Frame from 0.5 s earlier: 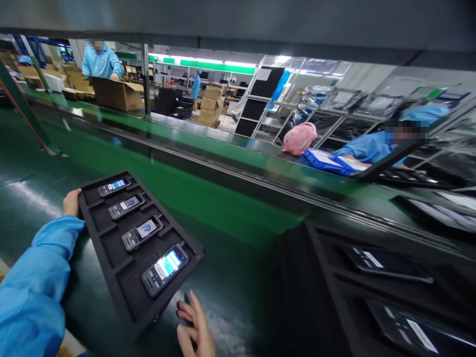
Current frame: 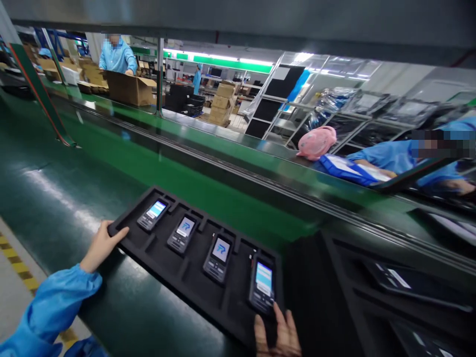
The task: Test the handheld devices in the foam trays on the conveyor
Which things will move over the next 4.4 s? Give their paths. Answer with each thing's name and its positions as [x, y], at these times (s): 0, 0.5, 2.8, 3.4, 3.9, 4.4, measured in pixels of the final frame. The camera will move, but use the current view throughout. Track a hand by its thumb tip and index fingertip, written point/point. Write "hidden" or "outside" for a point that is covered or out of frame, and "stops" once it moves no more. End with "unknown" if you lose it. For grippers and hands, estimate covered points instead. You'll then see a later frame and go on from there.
left hand: [126, 224]/[117, 220] [152, 227]/[151, 212] [145, 232]/[145, 227] [160, 224]/[157, 210] [153, 225]/[150, 211] [153, 226]/[150, 214]

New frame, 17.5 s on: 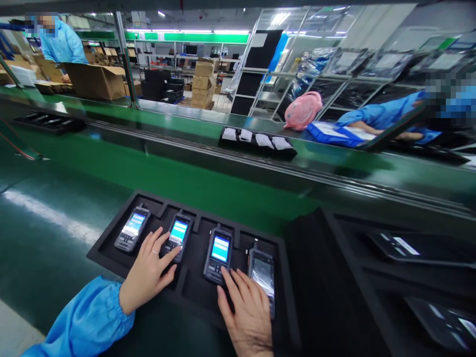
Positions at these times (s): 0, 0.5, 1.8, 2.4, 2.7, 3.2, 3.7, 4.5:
left hand: [170, 261]/[181, 248] [168, 261]/[181, 247] [185, 247]/[185, 225] [185, 246]/[185, 226] [184, 246]/[182, 223] [176, 242]/[177, 234] [177, 246]/[181, 240] [172, 242]/[178, 235]
right hand: [221, 288]/[222, 268] [220, 289]/[221, 269] [216, 258]/[229, 241] [214, 260]/[233, 240] [218, 261]/[232, 243] [226, 265]/[224, 254] [226, 264]/[225, 253] [233, 279]/[218, 264]

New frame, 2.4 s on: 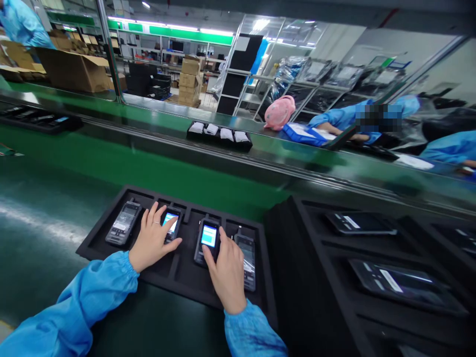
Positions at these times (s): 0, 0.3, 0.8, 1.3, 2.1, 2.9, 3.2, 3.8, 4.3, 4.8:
left hand: [177, 236]/[177, 218] [176, 236]/[173, 214] [168, 232]/[169, 225] [169, 236]/[173, 230] [165, 232]/[170, 226] stops
right hand: [204, 247]/[221, 228] [208, 247]/[220, 230] [215, 249]/[213, 240] [215, 249]/[214, 239] [221, 261]/[207, 249] [216, 257]/[207, 258] [216, 256]/[209, 264] [208, 244]/[214, 231] [217, 250]/[216, 237] [219, 251]/[216, 237]

